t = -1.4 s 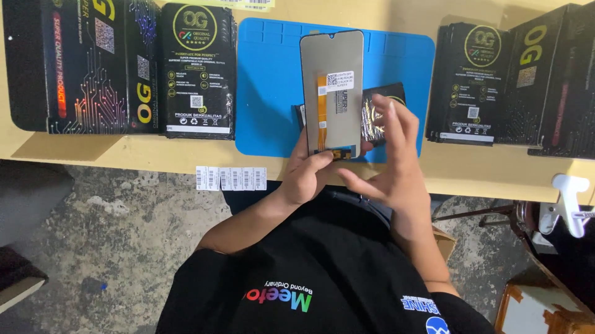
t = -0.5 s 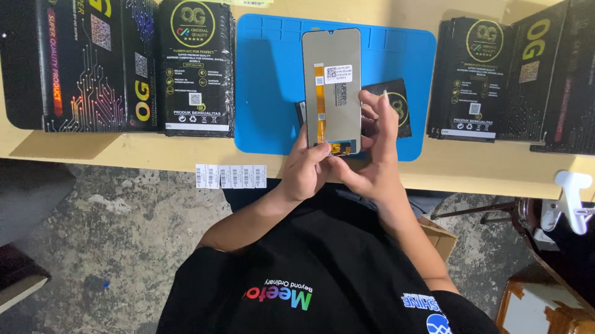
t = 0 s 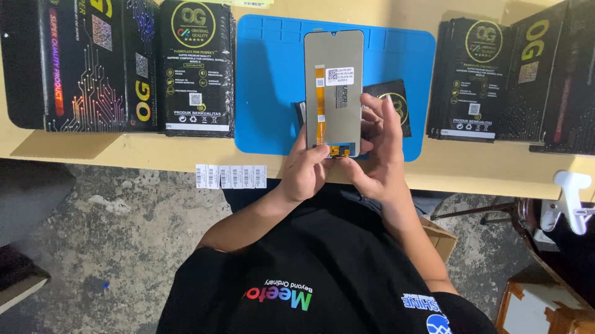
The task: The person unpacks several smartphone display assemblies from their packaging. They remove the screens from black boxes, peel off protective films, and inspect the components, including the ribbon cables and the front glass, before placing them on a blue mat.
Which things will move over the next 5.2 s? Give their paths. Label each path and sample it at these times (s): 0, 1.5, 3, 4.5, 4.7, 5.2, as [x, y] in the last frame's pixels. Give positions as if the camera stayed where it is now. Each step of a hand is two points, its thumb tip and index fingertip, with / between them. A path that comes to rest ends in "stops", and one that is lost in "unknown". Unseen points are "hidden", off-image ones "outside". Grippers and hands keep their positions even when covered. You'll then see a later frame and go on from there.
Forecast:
smartphone display assembly: [334, 94] [346, 104] [373, 147] [367, 121] [366, 123] [393, 115]
left hand: [323, 146]/[329, 112] [338, 157]/[335, 97] [342, 182]/[360, 125] [348, 168]/[353, 114] [350, 168]/[354, 119] [376, 169]/[397, 155]
right hand: [341, 157]/[390, 99] [343, 175]/[358, 159] [413, 137]/[394, 139] [369, 120]/[412, 57] [360, 126]/[403, 60] [395, 114]/[398, 58]

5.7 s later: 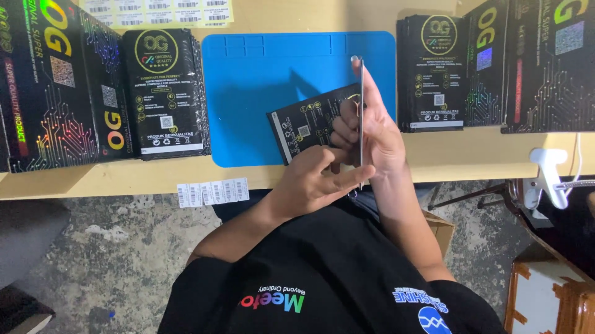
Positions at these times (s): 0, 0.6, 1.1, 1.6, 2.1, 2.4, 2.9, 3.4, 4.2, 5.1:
smartphone display assembly: [362, 122] [351, 133] [346, 161] [343, 177] [341, 178] [350, 157] [382, 105] [377, 108] [359, 101] [350, 82]
clear protective film with gold OG logo: hidden hidden hidden hidden hidden hidden hidden hidden [361, 100] [329, 112]
left hand: [355, 174]/[368, 173] [349, 205]/[363, 204] [353, 199]/[367, 198] [342, 194]/[357, 190] [333, 185]/[340, 170] [350, 183]/[363, 180] [334, 165]/[359, 171] [337, 158]/[348, 163] [322, 153]/[315, 139] [316, 156]/[310, 131]
right hand: [363, 121]/[355, 62] [353, 145]/[349, 69] [352, 183]/[335, 94] [350, 196]/[327, 120] [346, 199]/[321, 121] [350, 175]/[346, 84] [383, 106]/[390, 93] [375, 108]/[392, 81] [431, 83]/[425, 76] [320, 141]/[325, 153]

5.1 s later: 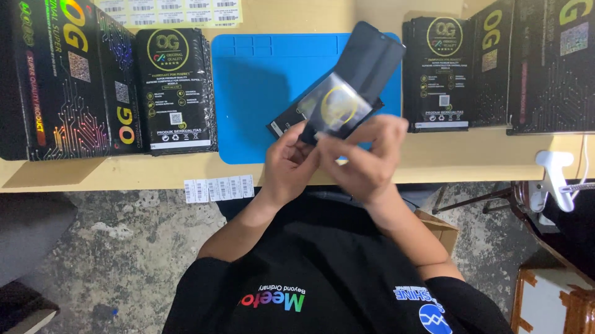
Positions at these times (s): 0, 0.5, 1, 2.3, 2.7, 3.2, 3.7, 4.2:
smartphone display assembly: [353, 82] [346, 82] [344, 82] [361, 106] [360, 104] [362, 103] [358, 108] [362, 111]
clear protective film with gold OG logo: [333, 109] [291, 159] [291, 169] [376, 132] [377, 133] [386, 137] [368, 121] [364, 113]
left hand: [319, 154]/[313, 129] [307, 136]/[310, 127] [327, 146]/[316, 115] [323, 151]/[322, 116] [329, 155]/[323, 112] [332, 158]/[315, 107] [304, 142]/[285, 105] [306, 148]/[297, 113]
right hand: [324, 138]/[328, 150] [280, 201]/[282, 204] [263, 216]/[272, 220] [451, 110]/[447, 114] [451, 112]/[448, 112] [455, 113]/[449, 116] [436, 131]/[430, 137] [424, 125]/[426, 109]

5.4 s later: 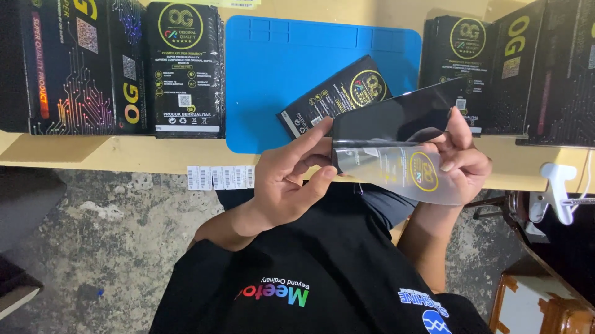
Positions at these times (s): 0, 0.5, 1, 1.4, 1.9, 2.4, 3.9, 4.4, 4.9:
smartphone display assembly: [398, 122] [394, 119] [406, 120] [405, 120] [407, 122] [403, 122] [383, 160] [379, 164] [384, 165]
clear protective film with gold OG logo: [402, 173] [400, 171] [393, 181] [391, 181] [388, 180] [383, 178] [383, 161] [379, 166] [386, 156]
left hand: [330, 171]/[324, 125] [335, 172]/[331, 124] [324, 152]/[322, 116] [322, 148]/[319, 113] [323, 145]/[320, 109] [321, 144]/[316, 108] [319, 167]/[351, 126] [322, 149]/[349, 136] [332, 147]/[345, 140]
right hand: [447, 166]/[442, 169] [442, 166]/[440, 167] [459, 185]/[451, 186] [460, 190]/[451, 187] [457, 191]/[449, 189] [454, 193]/[442, 185] [446, 179]/[446, 185] [439, 180]/[440, 186] [454, 151]/[455, 151]

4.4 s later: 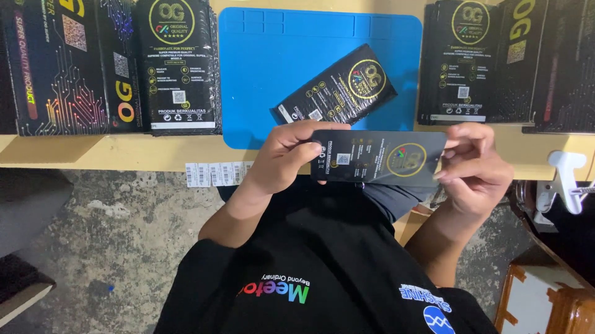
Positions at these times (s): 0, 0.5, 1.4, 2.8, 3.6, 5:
smartphone display assembly: [378, 157] [383, 158] [379, 159] [375, 89] [374, 84] [393, 76]
clear protective film with gold OG logo: [378, 159] [385, 148] [383, 148] [376, 89] [374, 84] [393, 76]
left hand: [319, 143]/[346, 129] [328, 141]/[343, 133] [321, 145]/[335, 135] [341, 144]/[335, 119] [325, 145]/[314, 124] [310, 122]/[337, 111]
right hand: [441, 172]/[442, 178] [456, 142]/[458, 141] [452, 144]/[455, 144] [396, 190]/[391, 149] [425, 112]/[439, 66] [347, 139]/[350, 126]

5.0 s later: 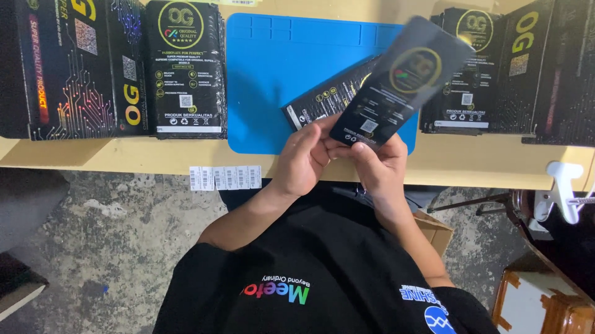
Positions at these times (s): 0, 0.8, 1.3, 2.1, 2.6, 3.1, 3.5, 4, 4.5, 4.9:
smartphone display assembly: [400, 83] [354, 99] [350, 95] [363, 107] [371, 114] [376, 120] [372, 117] [376, 121] [371, 117] [369, 125]
clear protective film with gold OG logo: [400, 83] [354, 99] [350, 95] [363, 107] [371, 114] [376, 120] [372, 117] [376, 121] [371, 117] [369, 125]
left hand: [316, 127]/[343, 116] [329, 119]/[341, 117] [336, 127]/[338, 107] [349, 143]/[356, 122] [351, 146]/[357, 133] [350, 152]/[355, 143] [353, 149]/[358, 137] [351, 153]/[356, 142] [352, 153]/[354, 131] [356, 171]/[354, 131]
right hand: [353, 145]/[355, 132] [335, 154]/[332, 140] [338, 153]/[336, 136] [364, 139]/[361, 111] [405, 116]/[365, 113] [382, 133]/[372, 124] [386, 135]/[370, 109] [404, 108]/[376, 101] [380, 134]/[378, 100] [363, 151]/[376, 107]

